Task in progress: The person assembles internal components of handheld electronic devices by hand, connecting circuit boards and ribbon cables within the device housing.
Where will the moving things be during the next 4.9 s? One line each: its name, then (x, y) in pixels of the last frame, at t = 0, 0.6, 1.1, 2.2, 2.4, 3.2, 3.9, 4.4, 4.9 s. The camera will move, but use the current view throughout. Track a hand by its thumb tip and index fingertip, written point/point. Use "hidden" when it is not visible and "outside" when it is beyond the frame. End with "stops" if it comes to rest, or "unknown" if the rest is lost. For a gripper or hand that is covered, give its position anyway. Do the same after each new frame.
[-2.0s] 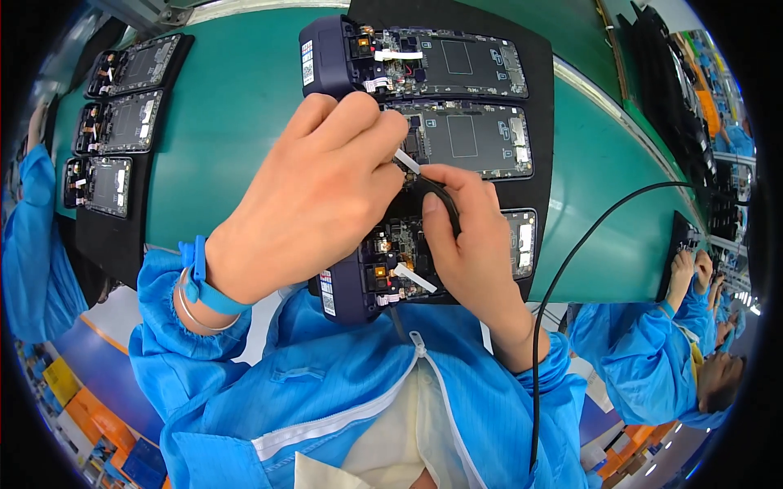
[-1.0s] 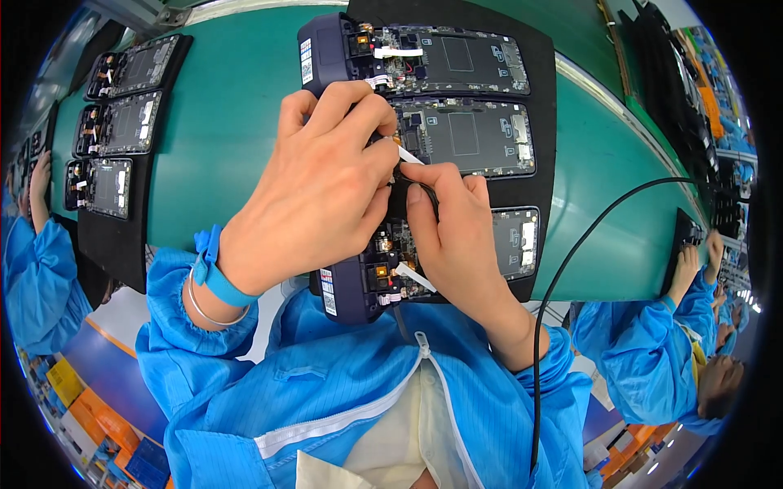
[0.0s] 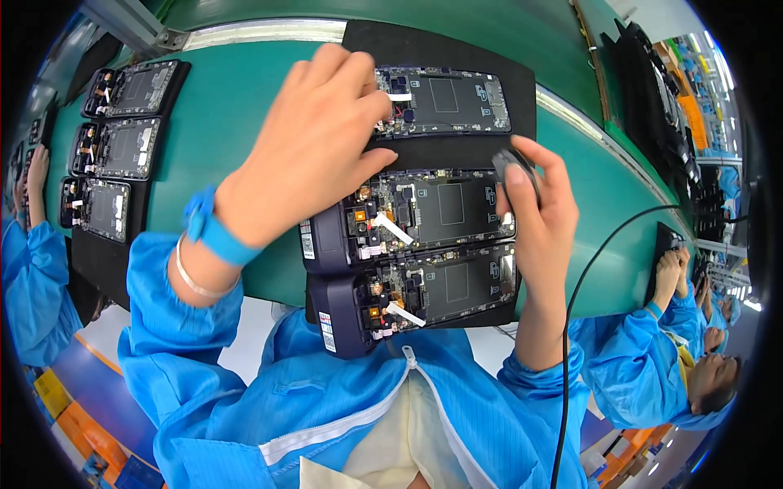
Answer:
small black handheld tool: (514, 170) (462, 137) (455, 139) (439, 138) (440, 140) (421, 138) (410, 140) (408, 140) (552, 281)
left hand: (378, 138)/(379, 109) (377, 145)/(406, 132) (377, 147)/(403, 133) (374, 142)/(395, 133) (370, 148)/(390, 138) (365, 133)/(353, 133) (368, 134)/(360, 133) (368, 131)/(360, 129) (339, 358)/(271, 209)
right hand: (518, 169)/(517, 146) (458, 134)/(456, 116) (447, 135)/(448, 120) (430, 139)/(431, 125) (429, 138)/(430, 124) (412, 141)/(415, 119) (405, 142)/(407, 126) (405, 139)/(404, 128) (553, 282)/(554, 256)

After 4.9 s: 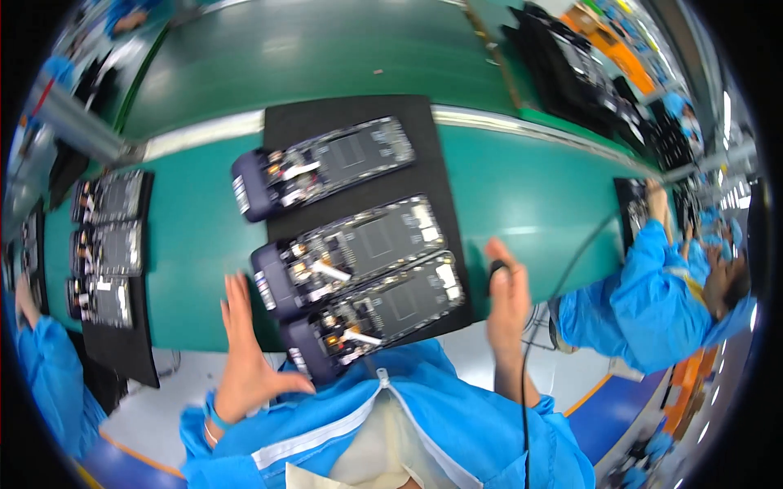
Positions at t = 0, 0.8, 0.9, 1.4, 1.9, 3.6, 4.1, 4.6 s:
black foam tray: (361, 220) (517, 238) (538, 226) (560, 217) stops
black foam tray: (116, 271) (116, 271) (116, 271) (116, 271) (116, 271) (205, 284) (368, 229) (376, 222)
open navy handheld device: (100, 301) (100, 301) (100, 301) (100, 301) (100, 301) (190, 290) (371, 236) (366, 245)
open navy handheld device: (106, 249) (106, 249) (106, 249) (106, 249) (106, 249) (200, 222) (381, 171) (376, 168)
open navy handheld device: (109, 198) (109, 198) (109, 198) (109, 198) (109, 198) (194, 163) (362, 115) (356, 110)
small black handheld tool: (498, 270) (585, 304) (601, 286) (514, 321) (444, 341) (428, 318) (479, 226) (488, 202)
left hand: (319, 392)/(231, 281) (441, 360)/(439, 261) (484, 341)/(481, 244) (354, 88)/(349, 86) (404, 70)/(395, 71) (228, 362)/(224, 345) (391, 333)/(431, 350) (277, 397)/(297, 369)
right hand: (498, 271)/(493, 247) (586, 305)/(585, 294) (602, 288)/(601, 280) (553, 322)/(542, 322) (445, 339)/(442, 340) (419, 325)/(417, 311) (486, 229)/(474, 209) (501, 208)/(491, 184)

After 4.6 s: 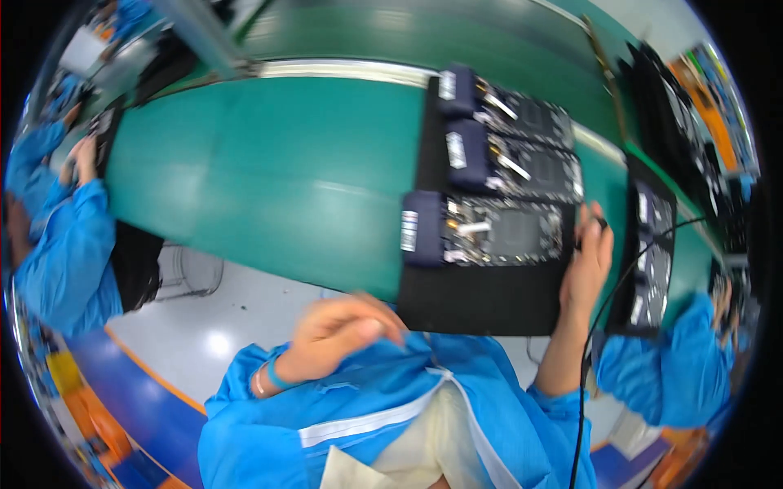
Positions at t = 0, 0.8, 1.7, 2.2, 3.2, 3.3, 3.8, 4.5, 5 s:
open navy handheld device: (483, 231) (482, 240) (482, 240) (482, 240) (482, 240) (482, 240) (482, 240) (482, 240) (487, 283)
open navy handheld device: (514, 165) (479, 165) stops
small black handheld tool: (595, 229) (564, 275) (518, 288) (505, 287) (496, 294) (484, 289) (479, 286) (478, 286) (561, 300)
left hand: (387, 342)/(412, 320) (456, 281)/(470, 266) (457, 282)/(483, 271) (449, 290)/(476, 271) (444, 282)/(448, 277) (445, 283)/(445, 277) (449, 280)/(448, 275) (449, 281)/(454, 264) (421, 273)/(427, 236)
right hand: (603, 238)/(602, 214) (561, 270)/(559, 254) (506, 280)/(514, 267) (493, 281)/(501, 266) (483, 295)/(493, 275) (474, 289)/(483, 269) (467, 286)/(478, 267) (472, 286)/(479, 269) (562, 299)/(569, 281)

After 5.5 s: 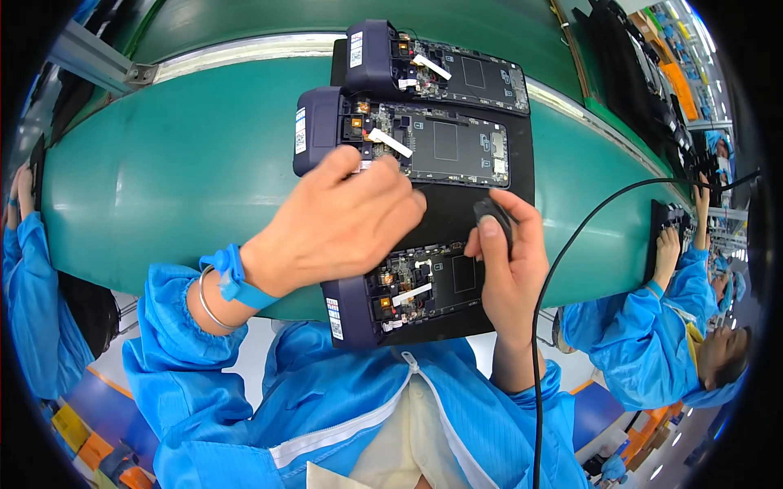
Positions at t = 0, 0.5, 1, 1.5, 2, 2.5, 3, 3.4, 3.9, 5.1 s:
open navy handheld device: (403, 141) (403, 156) stops
small black handheld tool: (492, 219) (467, 203) (459, 202) (459, 205) (456, 199) (437, 206) (438, 199) (437, 198) (436, 197) (407, 204)
left hand: (394, 222)/(406, 203) (383, 220)/(420, 190) (380, 224)/(411, 195) (378, 227)/(410, 197) (376, 224)/(404, 196) (377, 225)/(400, 201) (376, 222)/(402, 200) (372, 217)/(405, 198) (371, 208)/(371, 200) (362, 199)/(362, 197)
right hand: (484, 223)/(491, 195) (460, 205)/(461, 185) (448, 207)/(451, 186) (449, 209)/(451, 187) (449, 198)/(448, 181) (429, 202)/(426, 186) (427, 197)/(426, 182) (431, 190)/(427, 180) (430, 191)/(426, 179) (396, 206)/(400, 187)

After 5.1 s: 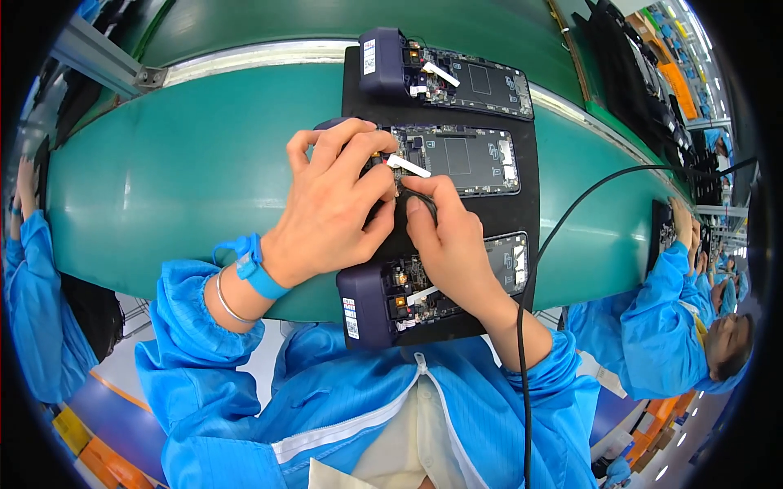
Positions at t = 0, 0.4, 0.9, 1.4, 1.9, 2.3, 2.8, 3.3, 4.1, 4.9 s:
open navy handheld device: (416, 161) (425, 159) (449, 212) stops
small black handheld tool: (420, 205) (520, 164) (541, 216) (529, 137) (503, 99) (497, 118) (491, 118) (486, 113) (471, 111) (465, 111)
left hand: (376, 200)/(377, 198) (350, 167)/(336, 105) (398, 185)/(383, 167) (427, 112)/(433, 101) (435, 98)/(439, 86) (433, 118)/(451, 102) (428, 114)/(454, 102) (429, 116)/(445, 103) (424, 113)/(439, 101) (425, 113)/(434, 105)
right hand: (409, 207)/(413, 189) (519, 166)/(513, 146) (543, 214)/(536, 196) (527, 136)/(518, 123) (495, 95)/(488, 90) (490, 114)/(488, 102) (485, 114)/(483, 105) (482, 112)/(483, 101) (468, 109)/(468, 99) (460, 109)/(464, 97)

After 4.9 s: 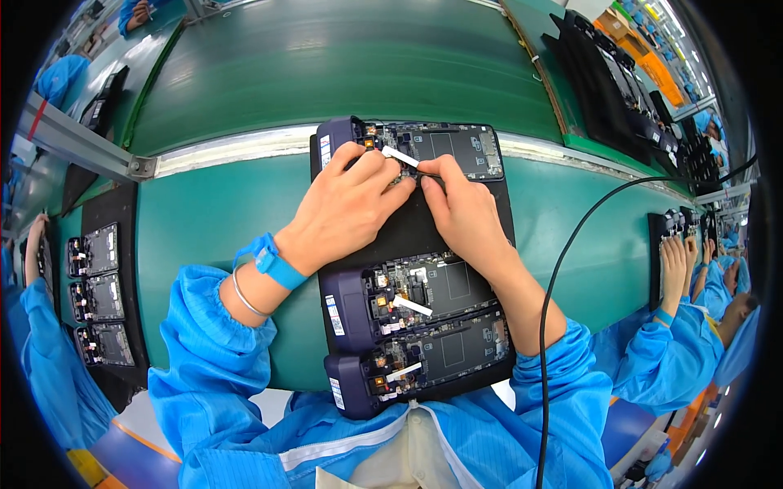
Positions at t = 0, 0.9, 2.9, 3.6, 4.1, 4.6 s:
black foam tray: (110, 293) (110, 293) (110, 293) (178, 306) (407, 267) (407, 267)
small black handheld tool: (431, 183) (412, 189) (542, 353) (446, 386) (552, 344) (463, 354)
left hand: (390, 196)/(397, 186) (378, 187)/(373, 181) (266, 360)/(200, 318) (200, 392)/(195, 400) (453, 392)/(468, 396) (388, 384)/(402, 371)
right hand: (425, 183)/(429, 168) (408, 193)/(409, 177) (556, 341)/(549, 342) (440, 387)/(435, 380) (548, 346)/(543, 334) (454, 355)/(461, 332)

